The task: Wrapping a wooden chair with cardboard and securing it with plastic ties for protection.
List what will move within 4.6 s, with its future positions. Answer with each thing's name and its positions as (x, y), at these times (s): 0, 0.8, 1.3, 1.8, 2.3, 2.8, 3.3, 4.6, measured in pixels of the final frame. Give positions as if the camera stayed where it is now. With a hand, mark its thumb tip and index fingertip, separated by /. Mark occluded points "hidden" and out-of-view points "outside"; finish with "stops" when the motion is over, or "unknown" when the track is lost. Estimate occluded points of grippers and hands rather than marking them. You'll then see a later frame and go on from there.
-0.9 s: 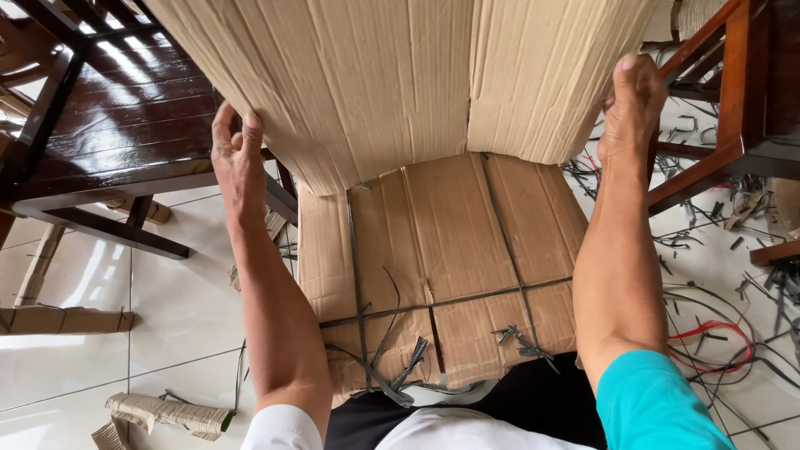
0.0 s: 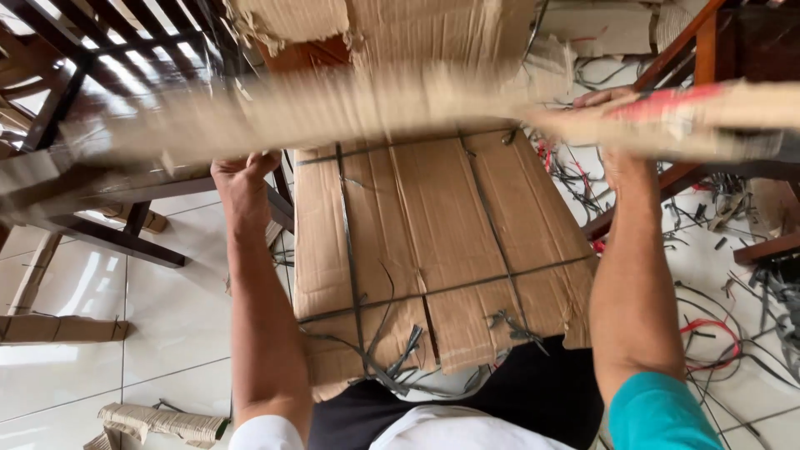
flattened cardboard box with red print on one side: (419, 110) (458, 237) (451, 236) (446, 216) (448, 218) (449, 205) (453, 201) (411, 61)
left hand: (274, 148)/(257, 143) (285, 318)/(299, 281) (292, 350)/(308, 303) (309, 301)/(280, 297) (304, 303)/(274, 271) (348, 320)/(277, 276) (323, 294)/(314, 237) (257, 14)/(189, 4)
right hand: (593, 112)/(602, 97) (638, 253)/(602, 210) (606, 264)/(593, 243) (569, 264)/(613, 213) (549, 295)/(578, 213) (534, 266)/(559, 221) (499, 305)/(475, 267) unknown

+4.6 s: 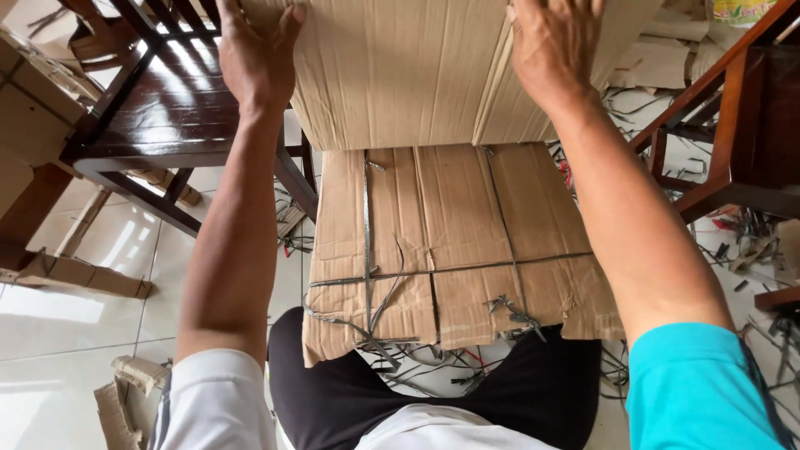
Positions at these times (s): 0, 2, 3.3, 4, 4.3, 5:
flattened cardboard box with red print on one side: (431, 63) (392, 33) (465, 28) (466, 57) (424, 96) (365, 45)
left hand: (304, 10)/outside (322, 94)/(315, 95) (399, 135)/(390, 139) (336, 40)/outside (332, 33)/(301, 68) (247, 75)/(267, 91)

